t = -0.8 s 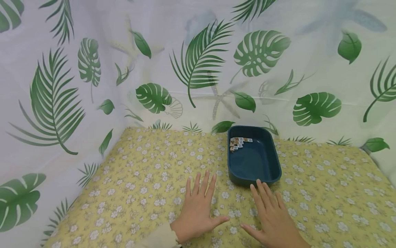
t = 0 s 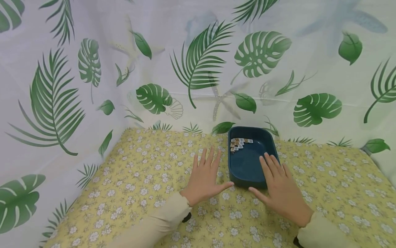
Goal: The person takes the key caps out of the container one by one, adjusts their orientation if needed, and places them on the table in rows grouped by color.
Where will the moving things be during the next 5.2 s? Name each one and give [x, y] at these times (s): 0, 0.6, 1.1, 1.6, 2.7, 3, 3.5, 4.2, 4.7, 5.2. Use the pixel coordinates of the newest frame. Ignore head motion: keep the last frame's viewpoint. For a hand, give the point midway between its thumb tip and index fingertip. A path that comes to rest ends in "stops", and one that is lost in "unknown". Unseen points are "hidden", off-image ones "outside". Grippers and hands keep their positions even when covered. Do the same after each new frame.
dark blue plastic container: [253, 156] [253, 156] [253, 156] [255, 157] [256, 159] [258, 157] [258, 156] [265, 156] [256, 159] [256, 160]
right hand: [255, 169] [270, 145] [275, 150] [276, 151] [277, 153] [280, 155] [281, 156] [285, 161] [280, 158] [280, 157]

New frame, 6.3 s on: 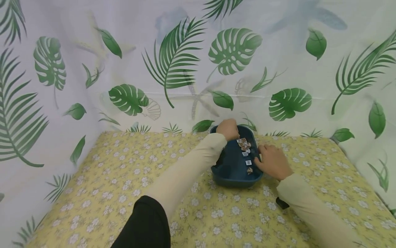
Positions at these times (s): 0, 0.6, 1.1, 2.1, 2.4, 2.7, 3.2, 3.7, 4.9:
beige key cap: hidden [216, 156] [203, 176] [185, 176] [185, 174] [178, 173] [169, 181] [169, 183] [169, 184]
left hand: [239, 136] [224, 155] [212, 172] [198, 175] [194, 170] [188, 170] [180, 178] [178, 180] [220, 134]

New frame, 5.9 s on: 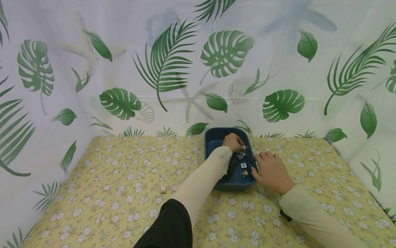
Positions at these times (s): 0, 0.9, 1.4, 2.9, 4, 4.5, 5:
beige key cap: hidden [235, 131] [217, 151] [156, 187] stops
left hand: [247, 146] [238, 132] [223, 150] [166, 182] [165, 184] [169, 167] [222, 139]

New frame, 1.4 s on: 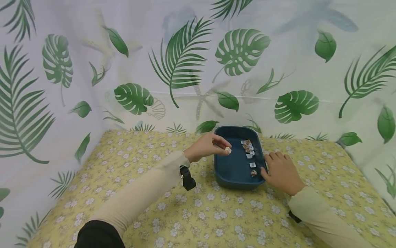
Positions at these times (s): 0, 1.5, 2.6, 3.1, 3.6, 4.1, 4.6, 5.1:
beige key cap: [228, 149] [166, 182] stops
left hand: [233, 148] [175, 178] [174, 179] [179, 163] [232, 138] [252, 139] [249, 144] [246, 142]

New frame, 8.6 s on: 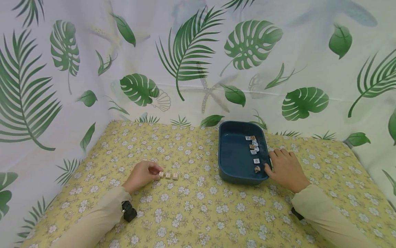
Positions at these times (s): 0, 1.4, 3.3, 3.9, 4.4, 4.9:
beige key cap: [257, 169] [257, 169] hidden hidden hidden [247, 148]
left hand: [171, 170] [181, 153] [258, 166] [261, 165] [258, 153] [251, 149]

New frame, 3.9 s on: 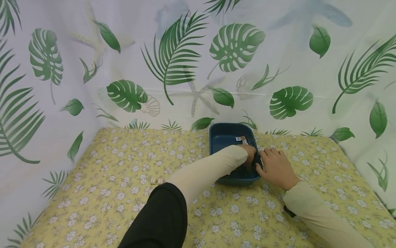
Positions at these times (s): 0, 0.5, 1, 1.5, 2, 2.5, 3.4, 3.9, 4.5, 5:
beige key cap: hidden hidden [237, 149] [226, 162] [205, 162] [174, 161] [147, 169] [140, 175] [145, 177] [145, 178]
left hand: [252, 165] [249, 153] [241, 150] [231, 160] [211, 161] [185, 160] [159, 164] [154, 173] [157, 174] [157, 175]

